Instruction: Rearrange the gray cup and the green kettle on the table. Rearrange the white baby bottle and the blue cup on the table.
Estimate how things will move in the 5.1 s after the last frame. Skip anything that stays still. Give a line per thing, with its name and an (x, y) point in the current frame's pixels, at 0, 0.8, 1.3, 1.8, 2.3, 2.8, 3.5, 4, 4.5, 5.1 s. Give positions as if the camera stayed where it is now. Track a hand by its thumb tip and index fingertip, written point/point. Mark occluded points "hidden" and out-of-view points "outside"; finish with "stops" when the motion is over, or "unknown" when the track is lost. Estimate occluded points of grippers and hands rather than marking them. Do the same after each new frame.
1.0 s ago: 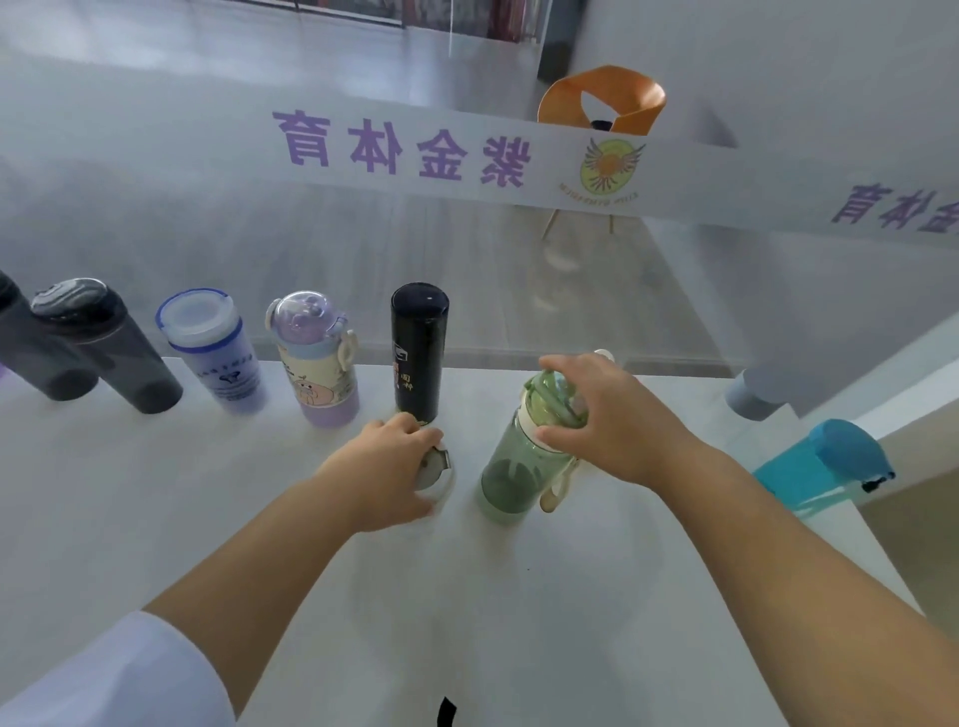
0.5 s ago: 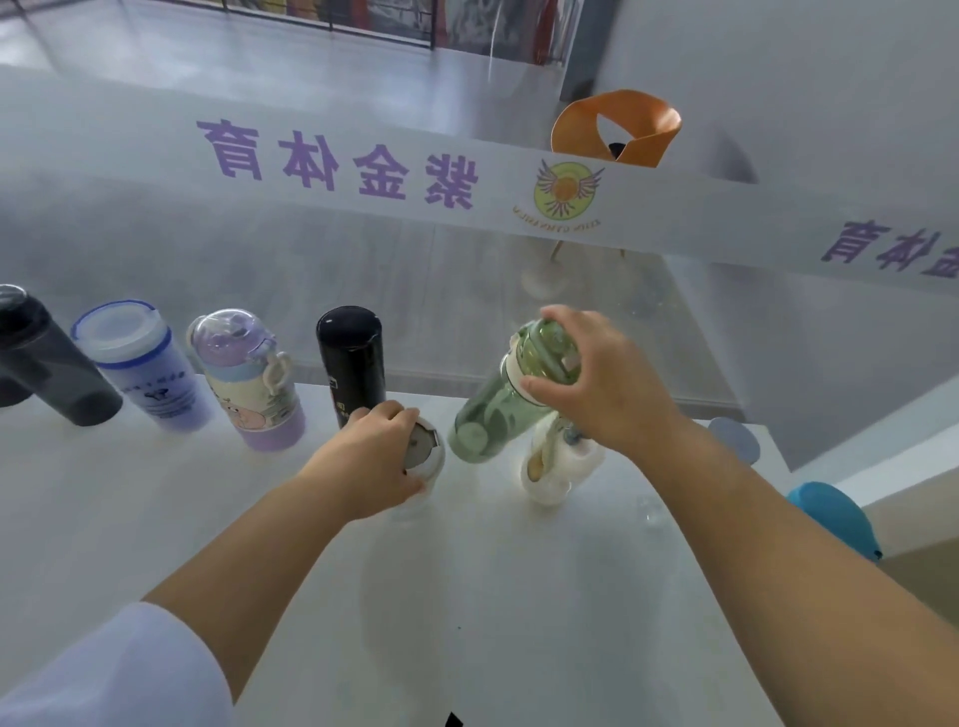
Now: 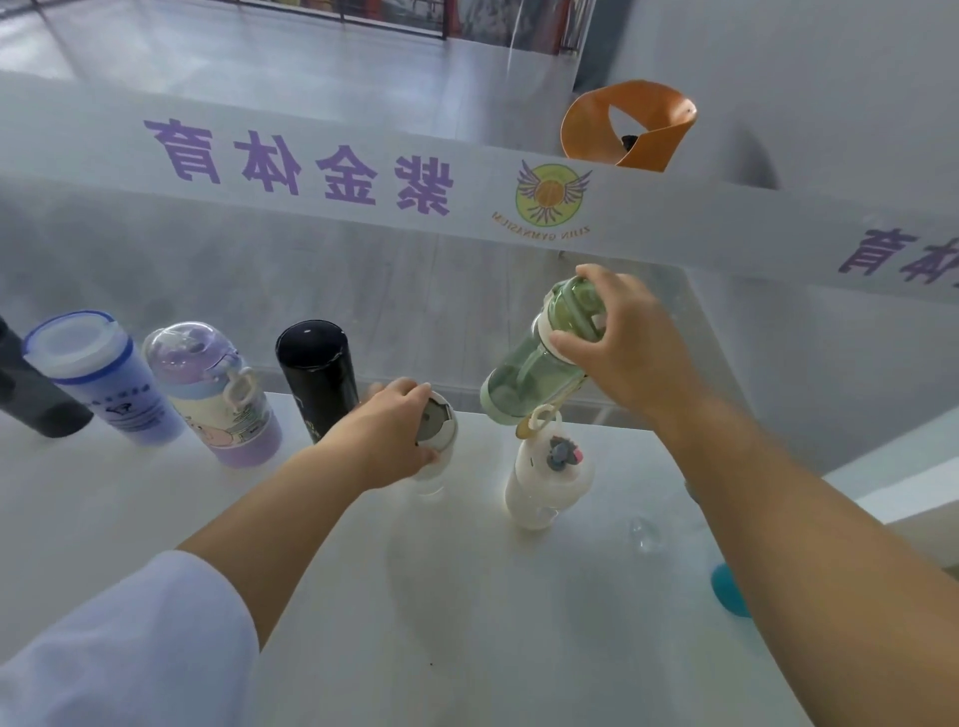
green translucent kettle bottle: (541, 357) (615, 396) (658, 421) (657, 422) (649, 425) (656, 430) (674, 411) stops
white baby bottle with ring lid: (545, 477) (545, 477) (552, 480) (538, 452) (542, 445) (548, 445) (542, 436) stops
clear bottle with gray cap: (659, 522) (659, 522) (659, 522) (659, 522) (659, 522) (659, 522) (659, 522) (703, 500) (734, 486) (737, 460)
blue cup with strap: (733, 589) (733, 589) (733, 589) (733, 589) (733, 589) (733, 589) (733, 589) (830, 578) (862, 537) (839, 489)
left hand: (440, 450)/(430, 386) (494, 430)/(479, 361) (573, 514)/(577, 421) (570, 472)/(562, 428) (580, 469)/(564, 415) (575, 444)/(567, 406) (721, 512)/(720, 460) (768, 527)/(754, 445) (788, 488)/(777, 437) (785, 461)/(786, 404)
right hand: (549, 326)/(575, 262) (622, 366)/(645, 308) (667, 389)/(688, 333) (671, 391)/(688, 333) (663, 392)/(671, 332) (698, 389)/(709, 338) (878, 555)/(887, 503) (829, 580)/(810, 502) (869, 528)/(855, 476) (852, 477)/(848, 424)

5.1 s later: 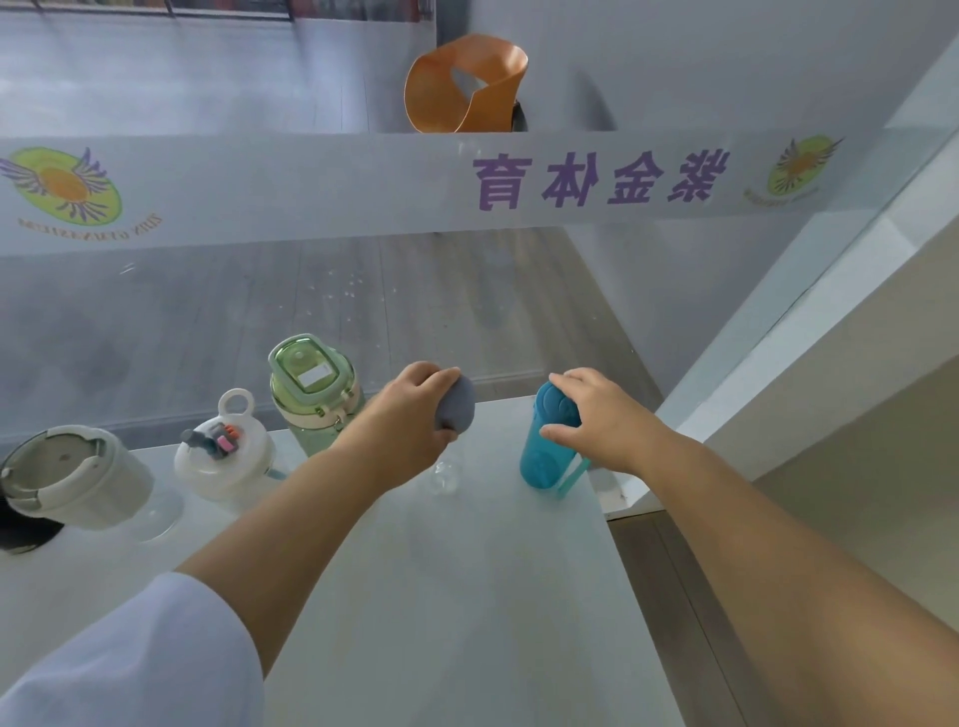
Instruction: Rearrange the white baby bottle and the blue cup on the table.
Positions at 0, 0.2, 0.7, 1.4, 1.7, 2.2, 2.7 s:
green translucent kettle bottle: (318, 397) (318, 397) (318, 397) (318, 397) (311, 436) stops
white baby bottle with ring lid: (228, 459) (228, 459) (228, 459) (238, 467) (249, 460) stops
clear bottle with gray cap: (451, 432) (451, 433) (430, 466) stops
left hand: (456, 428)/(458, 366) (457, 436)/(462, 370) (416, 455)/(412, 416) (211, 518)/(200, 455) (231, 495)/(191, 423) (234, 484)/(215, 426) (225, 486)/(203, 429)
right hand: (541, 425)/(549, 368) (544, 426)/(554, 361) (525, 412)/(525, 364) (300, 413)/(301, 334) (262, 418)/(275, 322) (273, 411)/(278, 319) (275, 421)/(270, 323)

